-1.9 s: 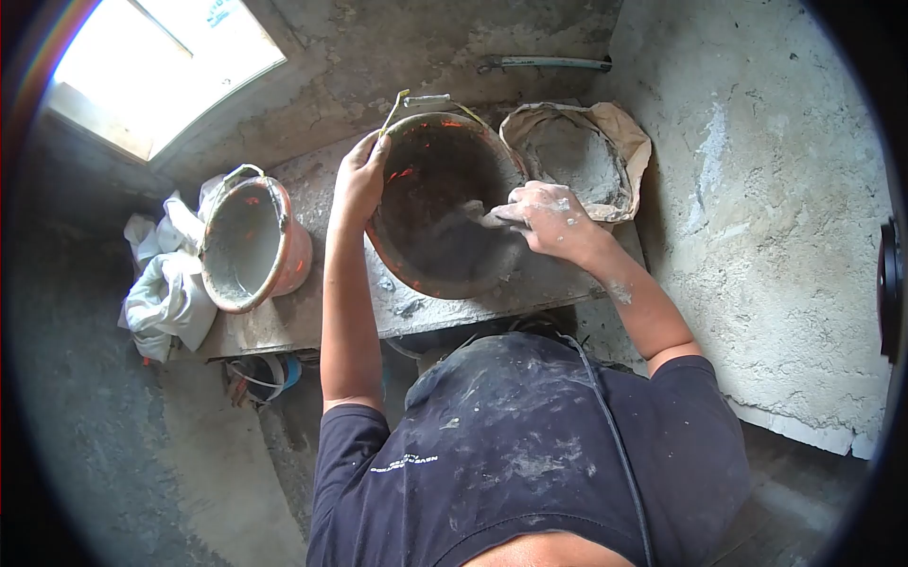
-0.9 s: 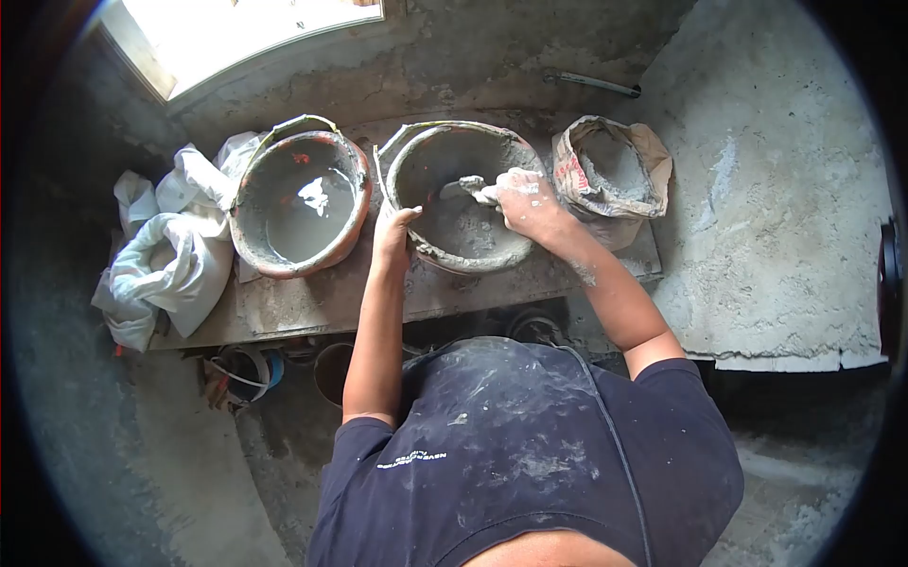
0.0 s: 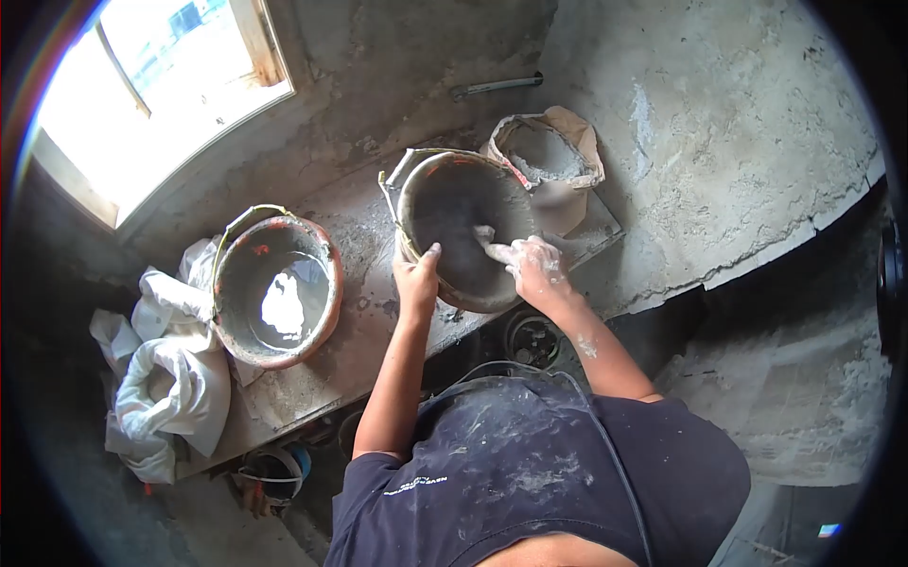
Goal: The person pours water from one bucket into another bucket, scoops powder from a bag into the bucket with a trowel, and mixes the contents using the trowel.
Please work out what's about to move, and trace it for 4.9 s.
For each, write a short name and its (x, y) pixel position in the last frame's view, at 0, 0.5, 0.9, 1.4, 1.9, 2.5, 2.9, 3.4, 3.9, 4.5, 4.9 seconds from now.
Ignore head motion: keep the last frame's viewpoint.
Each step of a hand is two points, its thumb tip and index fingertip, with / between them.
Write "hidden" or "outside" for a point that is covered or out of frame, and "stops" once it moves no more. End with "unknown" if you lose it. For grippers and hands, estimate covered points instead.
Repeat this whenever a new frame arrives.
large cement-coated orange bucket with yellow wire handle: (467, 231) (469, 234) (466, 229) (477, 230) (495, 218) (502, 212) (505, 209) (505, 206) (506, 204) (499, 206) (495, 204)
cement-covered trowel: (485, 237) (488, 213) (490, 260) (497, 230) (509, 218) (503, 227) (508, 186) (519, 224) (525, 228) (488, 180) (492, 220)
left hand: (437, 247)/(421, 218) (425, 245)/(418, 224) (421, 236)/(415, 219) (435, 238)/(426, 217) (461, 224)/(448, 205) (473, 218)/(456, 195) (474, 214)/(458, 192) (474, 203)/(456, 182) (477, 198)/(459, 182) (471, 197)/(451, 182) (460, 193)/(445, 178)
right hand: (510, 264)/(498, 251) (516, 243)/(506, 227) (523, 276)/(512, 264) (491, 228)/(494, 224) (542, 231)/(537, 216) (535, 230)/(527, 226) (540, 198)/(524, 194) (548, 233)/(540, 232) (554, 238)/(540, 234) (511, 191)/(510, 191) (527, 234)/(520, 232)

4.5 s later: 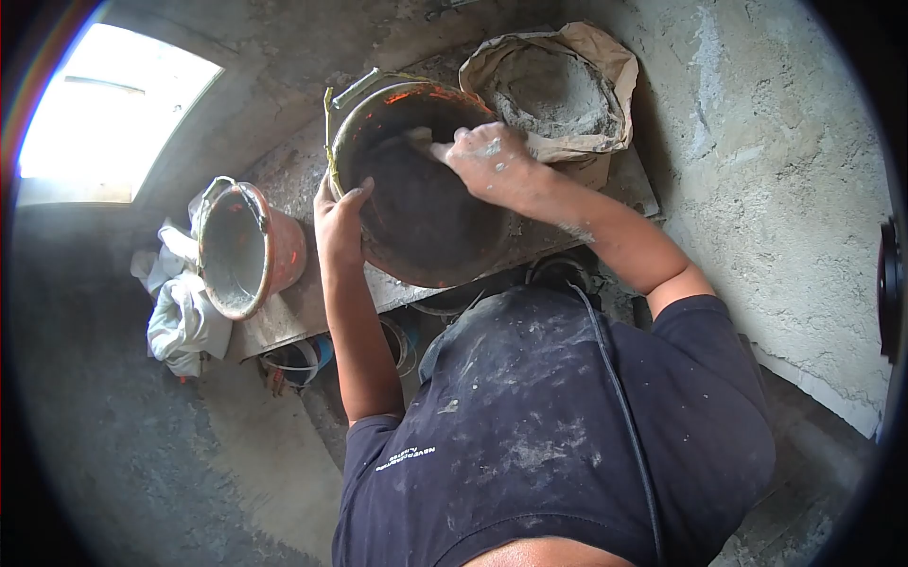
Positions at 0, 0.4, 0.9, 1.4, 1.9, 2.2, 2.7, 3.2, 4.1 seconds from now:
large cement-coated orange bucket with yellow wire handle: (423, 184) (423, 178) (417, 177) (405, 185) (393, 201) (388, 206) (401, 224) (411, 223) (395, 223)
cement-covered trowel: (423, 142) (418, 199) (432, 137) (436, 178) (393, 216) (408, 209) (444, 222) (442, 186) (451, 209)
left hand: (369, 183)/(358, 156) (361, 176)/(354, 151) (362, 170)/(354, 144) (344, 187)/(340, 161) (334, 201)/(333, 175) (336, 204)/(337, 171) (357, 214)/(355, 173) (364, 214)/(358, 174) (350, 219)/(345, 184)
right hand: (454, 158)/(461, 154) (468, 219)/(462, 214) (466, 158)/(467, 154) (480, 191)/(456, 186) (419, 238)/(421, 229) (452, 232)/(439, 224) (470, 255)/(467, 240) (469, 220)/(471, 213) (470, 248)/(464, 238)

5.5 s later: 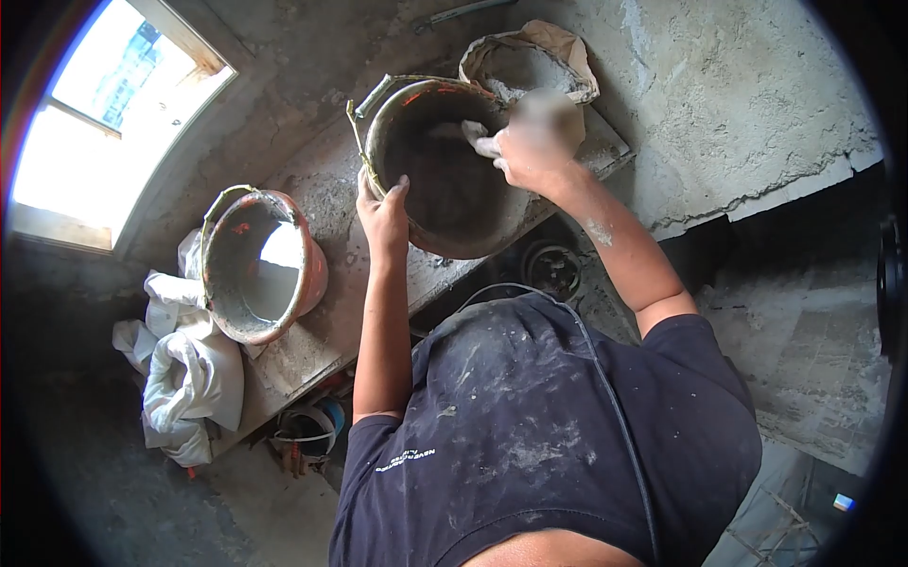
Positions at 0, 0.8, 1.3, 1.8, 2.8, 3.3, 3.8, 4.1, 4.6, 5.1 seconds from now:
large cement-coated orange bucket with yellow wire handle: (448, 167) (452, 172) (453, 167) (450, 161) (469, 154) (474, 150) stops
cement-covered trowel: (474, 133) (476, 188) (488, 178) (481, 158) (507, 145) (479, 142) (496, 114) (492, 139) (501, 133) (501, 154)
left hand: (403, 179)/(388, 155) (410, 182)/(395, 154) (409, 176)/(394, 150) (412, 177)/(393, 152) (432, 175)/(398, 156) (441, 169)/(407, 148) stops
right hand: (502, 157)/(498, 153) (507, 220)/(496, 215) (497, 182)/(501, 172) (463, 141)/(478, 157) (541, 164)/(536, 163) (524, 170)/(516, 168) (535, 126)/(534, 128) (520, 170)/(519, 170) (552, 119)/(550, 130) (537, 130)/(540, 141)

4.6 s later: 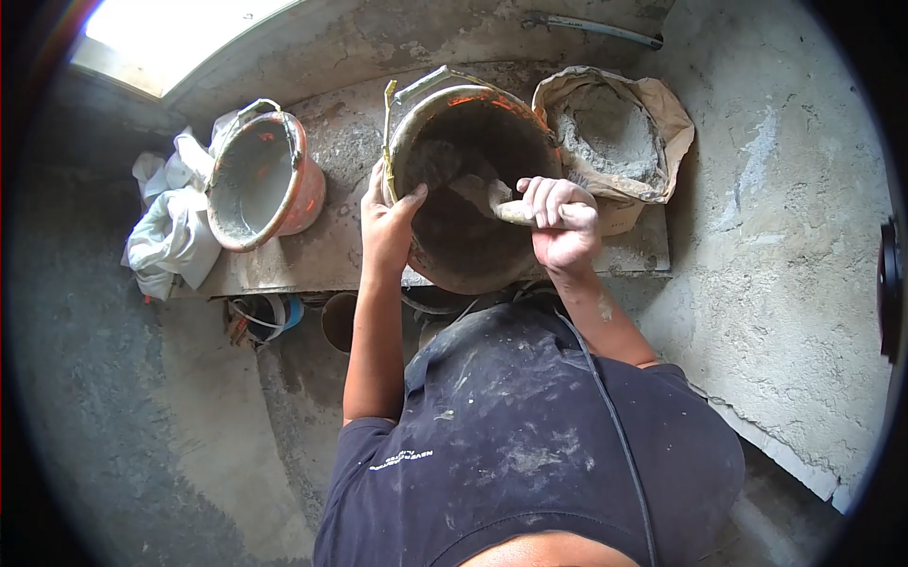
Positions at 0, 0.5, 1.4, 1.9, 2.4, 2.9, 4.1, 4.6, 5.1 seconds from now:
cement-covered trowel: (498, 197) (492, 215) (497, 204) (496, 179) (492, 200) (496, 202) (503, 150) (489, 198) (499, 150)
right hand: (564, 214)/(558, 223) (547, 212)/(545, 224) (528, 224)/(527, 234) (538, 178)/(537, 189) (500, 236)/(506, 240) (534, 192)/(534, 207) (543, 166)/(542, 174) (542, 215)/(542, 221) (541, 167)/(537, 172)

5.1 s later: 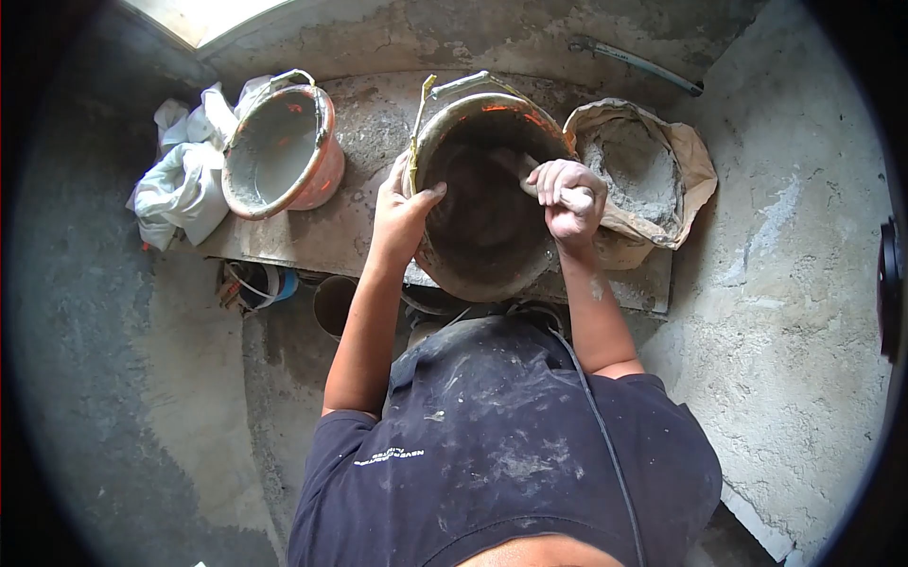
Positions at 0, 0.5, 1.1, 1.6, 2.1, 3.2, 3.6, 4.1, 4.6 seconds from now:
cement-covered trowel: (528, 170) (497, 213) (515, 207) (511, 180) (490, 223) (508, 217) (521, 187) (511, 209) (496, 226)
right hand: (565, 194)/(560, 199) (549, 233)/(546, 239) (528, 245)/(531, 245) (538, 207)/(537, 209) (527, 255)/(526, 257) (551, 219)/(544, 227) (555, 205)/(544, 211) (547, 223)/(543, 225) (532, 261)/(531, 260)

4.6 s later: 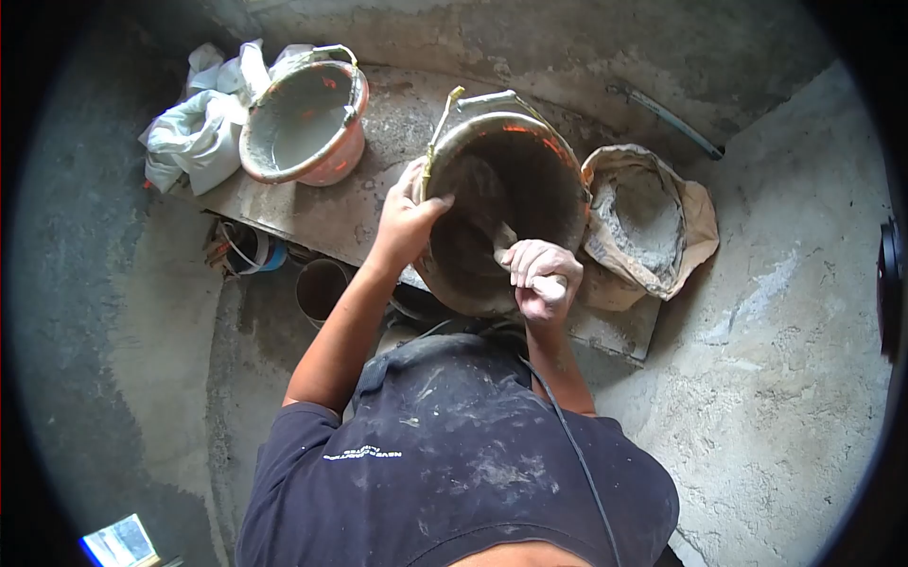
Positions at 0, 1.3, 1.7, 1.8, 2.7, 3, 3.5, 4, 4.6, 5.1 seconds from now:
cement-covered trowel: (505, 241) (493, 241) (520, 229) (504, 242) (522, 219) (519, 212) (513, 219) (506, 227) (510, 210) (501, 222)
right hand: (533, 281)/(531, 281) (529, 280)/(529, 278) (522, 264)/(522, 263) (511, 280)/(513, 277) (519, 251)/(520, 251) (552, 255)/(551, 253) (556, 262)/(555, 260) (548, 262)/(543, 265) (552, 242)/(552, 238) (555, 250)/(555, 249)

